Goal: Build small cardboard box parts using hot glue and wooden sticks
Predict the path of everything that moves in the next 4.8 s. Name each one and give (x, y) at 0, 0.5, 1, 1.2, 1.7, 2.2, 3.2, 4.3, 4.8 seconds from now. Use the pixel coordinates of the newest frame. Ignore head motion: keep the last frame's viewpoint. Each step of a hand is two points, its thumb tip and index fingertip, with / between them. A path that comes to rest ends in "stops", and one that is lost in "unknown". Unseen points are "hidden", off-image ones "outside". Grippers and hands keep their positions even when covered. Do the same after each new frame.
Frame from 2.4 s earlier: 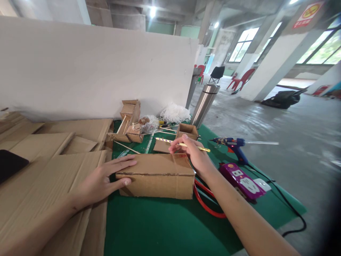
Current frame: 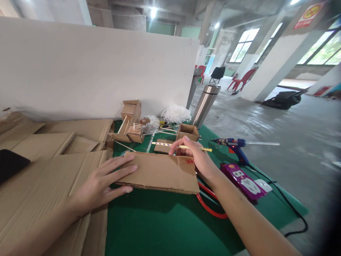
folded cardboard box frame: (159, 173) (157, 172) (157, 172) (158, 171) (147, 167) (137, 186) (126, 215) (125, 239) outside
yellow patterned pencil: (182, 146) (182, 147) (182, 146) (183, 146) (184, 145) (187, 145) (163, 201) stops
square cardboard panel: (164, 146) (164, 146) (164, 146) (164, 146) (164, 146) (164, 146) (164, 145) (117, 206) (129, 188)
left hand: (127, 183)/(137, 167) (129, 183)/(130, 152) (122, 182)/(122, 147) (122, 177)/(121, 144) (107, 163)/(107, 128) (110, 170)/(119, 133) (124, 250)/(138, 225) (134, 252)/(145, 211) (99, 244)/(128, 253)
right hand: (182, 135)/(173, 149) (181, 137)/(173, 149) (182, 137)/(173, 148) (182, 136)/(174, 148) (180, 139)/(171, 148) (172, 148)/(167, 147) (160, 155)/(159, 142) unknown

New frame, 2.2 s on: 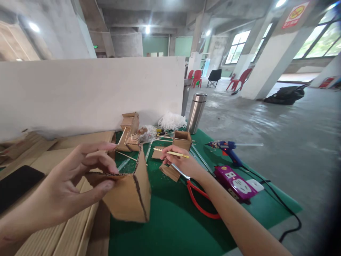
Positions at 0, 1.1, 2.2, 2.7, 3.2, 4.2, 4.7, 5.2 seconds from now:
folded cardboard box frame: (129, 188) (124, 214) (121, 229) (113, 238) (109, 238) (122, 226) (121, 213) (123, 212)
yellow patterned pencil: (172, 153) (155, 202) stops
square cardboard panel: (160, 153) (161, 152) (110, 198) (121, 188) (120, 190) (123, 185) (127, 179) (128, 178)
left hand: (109, 177)/(114, 149) (123, 242)/(133, 221) (127, 236)/(138, 209) (100, 223)/(123, 238) (99, 231)/(97, 160) (100, 210)/(123, 175) (105, 193)/(119, 187) (115, 189)/(119, 188)
right hand: (165, 155)/(162, 154) (158, 162)/(156, 149) outside/(98, 166) (110, 247)/(111, 166) (110, 247)/(112, 157) (125, 232)/(144, 159) (112, 225)/(154, 159) (110, 227)/(155, 158)

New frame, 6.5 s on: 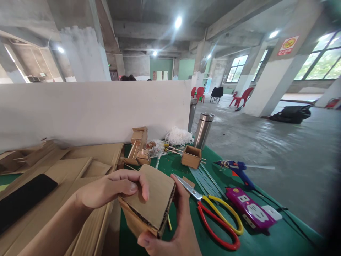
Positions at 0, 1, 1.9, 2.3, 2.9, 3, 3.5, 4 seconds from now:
folded cardboard box frame: (143, 224) (143, 227) (143, 232) (144, 234) stops
left hand: (142, 191)/(144, 201) (147, 190)/(144, 202) (144, 196)/(141, 205) (149, 198)/(141, 206) (148, 201)/(139, 207) (148, 200)/(140, 207) (144, 195)/(141, 207) (145, 196)/(140, 206)
right hand: (135, 241)/(170, 176) outside/(168, 181) (153, 248)/(171, 181) (158, 238)/(171, 184) (155, 234)/(168, 186) stops

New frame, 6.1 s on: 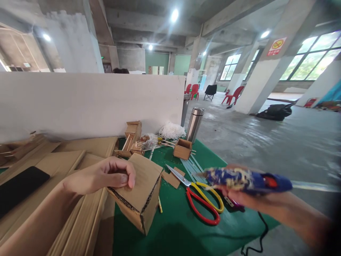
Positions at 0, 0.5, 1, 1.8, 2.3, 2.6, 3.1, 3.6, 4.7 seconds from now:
blue hot glue gun: (242, 181) (218, 187) (184, 194) (183, 192) (185, 186) (186, 187) (187, 190) stops
left hand: (135, 180)/(127, 189) (135, 183)/(130, 190) (134, 182)/(130, 190) (134, 183)/(129, 190) (134, 180)/(127, 185) (134, 179)/(127, 186) (135, 183)/(132, 190) (135, 189)/(130, 193) (135, 155)/(130, 184)

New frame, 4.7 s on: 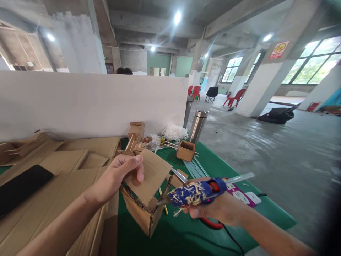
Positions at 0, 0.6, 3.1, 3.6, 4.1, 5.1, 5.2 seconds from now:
square cardboard panel: (148, 176) (151, 182) (150, 182) stops
blue hot glue gun: (196, 193) (204, 201) (198, 204) (198, 203) (205, 209) (194, 204) (194, 204)
left hand: (142, 156)/(137, 185) (145, 158)/(140, 192) (145, 171)/(155, 152) (151, 171)/(156, 152) (150, 171)/(154, 152) (148, 174)/(152, 155) (147, 174)/(153, 155)
right hand: (186, 212)/(183, 205) (179, 197)/(176, 191) (169, 197)/(171, 192) (169, 196)/(171, 192) (175, 197)/(176, 196) (170, 196)/(170, 199) (169, 197)/(169, 198)

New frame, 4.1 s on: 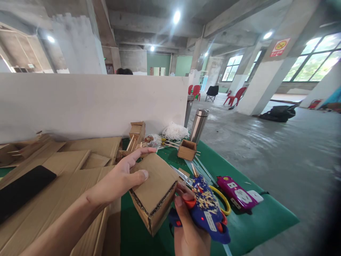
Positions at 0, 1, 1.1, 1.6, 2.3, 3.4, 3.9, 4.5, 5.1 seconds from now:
folded cardboard box frame: (150, 214) (151, 216) (151, 216) (150, 216) (150, 216) (151, 216) (150, 216) (152, 204) (151, 213)
square cardboard panel: (152, 181) (152, 183) (152, 183) (151, 183) (151, 184) (152, 184) (151, 184) (148, 160) (148, 182)
blue hot glue gun: (207, 208) (196, 203) (196, 203) (196, 202) (195, 200) stops
left hand: (152, 170)/(156, 151) (150, 173)/(154, 154) (150, 173)/(154, 154) (149, 174)/(152, 155) (149, 174)/(153, 155) (153, 175)/(152, 155) (153, 176)/(153, 155) (140, 148)/(140, 143) (150, 153)/(150, 161)
right hand: (177, 195)/(178, 195) (172, 195)/(172, 198) (172, 196)/(171, 197) (172, 195)/(171, 196) (170, 197)/(171, 198) (172, 196)/(171, 195) (171, 196)/(172, 196) (173, 194)/(176, 197) (172, 194)/(174, 195)

